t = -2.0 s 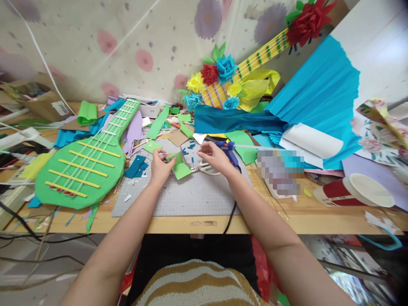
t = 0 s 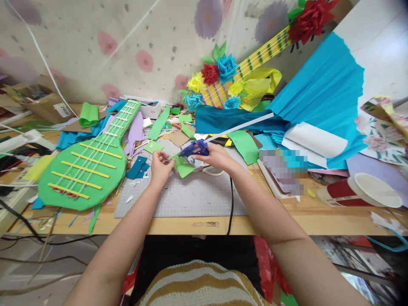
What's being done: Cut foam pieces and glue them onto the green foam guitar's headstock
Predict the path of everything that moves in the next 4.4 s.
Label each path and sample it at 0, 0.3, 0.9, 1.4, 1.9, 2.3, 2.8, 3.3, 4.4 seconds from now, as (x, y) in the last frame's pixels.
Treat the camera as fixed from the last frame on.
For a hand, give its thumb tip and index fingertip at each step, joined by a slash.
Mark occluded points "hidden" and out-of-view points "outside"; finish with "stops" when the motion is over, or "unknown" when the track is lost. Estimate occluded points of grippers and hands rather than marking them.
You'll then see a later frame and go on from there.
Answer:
blue hot glue gun: (196, 148) (195, 149) (201, 146) (230, 144) stops
thin green stick: (173, 157) (173, 157) (173, 157) (170, 156) (161, 155) (175, 157) stops
left hand: (175, 160)/(164, 154) (174, 160)/(164, 154) (173, 160)/(164, 155) (172, 158)/(161, 154) (168, 156)/(158, 154) (175, 160)/(165, 155) stops
right hand: (192, 157)/(196, 153) (191, 158)/(195, 155) (198, 154)/(200, 152) (224, 147)/(228, 149) (225, 160)/(234, 162) (190, 154)/(191, 153) stops

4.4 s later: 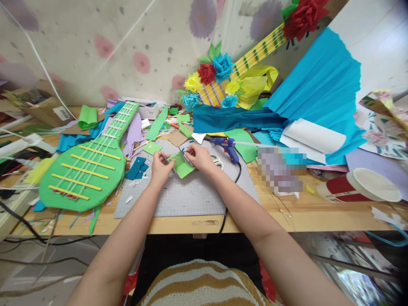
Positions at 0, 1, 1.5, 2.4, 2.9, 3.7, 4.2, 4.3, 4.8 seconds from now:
thin green stick: (173, 156) (172, 156) (172, 157) (173, 157) (173, 156) (164, 154) (155, 149) (153, 149) (165, 151)
left hand: (174, 161)/(165, 156) (178, 158)/(166, 152) (178, 159)/(166, 152) (176, 163)/(167, 154) (175, 161)/(166, 153) (167, 159)/(160, 151) (159, 155)/(150, 147) (158, 154)/(148, 147) (171, 156)/(162, 147)
right hand: (186, 154)/(187, 154) (184, 156)/(185, 155) (182, 159)/(184, 155) (182, 157)/(184, 156) (182, 157)/(184, 156) (201, 153)/(199, 154) (192, 163)/(197, 163) (194, 164)/(197, 164) (200, 152)/(201, 153)

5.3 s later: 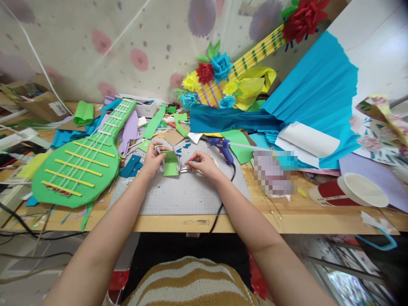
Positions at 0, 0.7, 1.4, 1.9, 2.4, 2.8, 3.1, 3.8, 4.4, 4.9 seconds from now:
green foam guitar: (83, 162) (83, 162) (83, 162) (83, 162) (83, 162) (83, 162) (83, 162) (78, 158) (81, 148) (79, 169)
curved green foam headstock piece: (171, 163) (170, 160) (172, 158) (171, 155) (170, 152) (175, 150) (174, 151) (171, 154) stops
white-handled scissors: (193, 169) (193, 169) (206, 167) (196, 174) stops
left hand: (167, 155)/(161, 145) (166, 149)/(161, 135) (171, 162)/(171, 162) (178, 167)/(175, 159) (176, 164)/(169, 157) (178, 164)/(171, 154) (175, 163)/(170, 154) (135, 128)/(120, 125) (127, 139)/(115, 120) (125, 173)/(132, 156)
right hand: (188, 163)/(191, 162) (186, 164)/(186, 165) (189, 160)/(189, 160) (185, 160)/(185, 160) (182, 161)/(181, 162) (185, 161)/(183, 162) (186, 162)/(183, 162) (190, 161)/(188, 160) (188, 161)/(190, 154) (180, 155)/(182, 151)

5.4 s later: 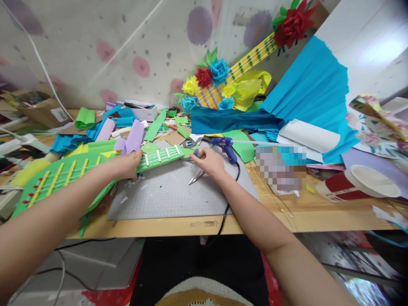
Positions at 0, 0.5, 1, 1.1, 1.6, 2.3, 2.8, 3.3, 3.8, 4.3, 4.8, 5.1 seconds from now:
green foam guitar: (83, 173) (87, 171) (88, 175) (88, 176) (88, 177) (89, 180) (90, 180) (90, 179) (86, 181) stops
white-handled scissors: (201, 173) (201, 173) (201, 173) (201, 173) (201, 173) (201, 173) (201, 173) (201, 173) (208, 167) stops
left hand: (135, 178)/(141, 158) (140, 176)/(146, 157) (175, 162)/(173, 148) (175, 164)/(174, 150) (184, 166)/(177, 148) (186, 159)/(178, 146) (185, 160)/(177, 145) (186, 161)/(179, 144) (183, 159)/(174, 142) stops
right hand: (192, 156)/(199, 159) (198, 166)/(204, 159) (197, 157)/(197, 151) (198, 156)/(197, 151) (198, 157)/(198, 157) (204, 156)/(201, 154) (201, 160)/(199, 162) (197, 159)/(196, 161) (194, 165)/(192, 166) (197, 163)/(196, 164) (188, 162)/(186, 164) (187, 163)/(185, 165)

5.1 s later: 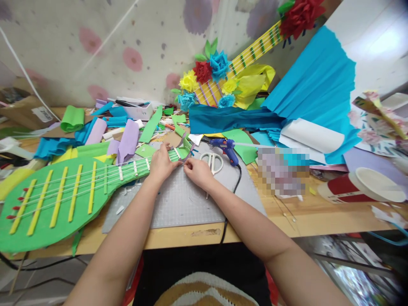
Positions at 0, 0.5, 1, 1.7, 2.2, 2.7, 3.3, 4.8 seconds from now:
left hand: (180, 162)/(171, 144) (180, 162)/(170, 144) (180, 163)/(170, 145) (179, 161)/(170, 147) (179, 161)/(170, 148) (179, 161)/(170, 149) (180, 161)/(170, 148) (181, 160)/(180, 161)

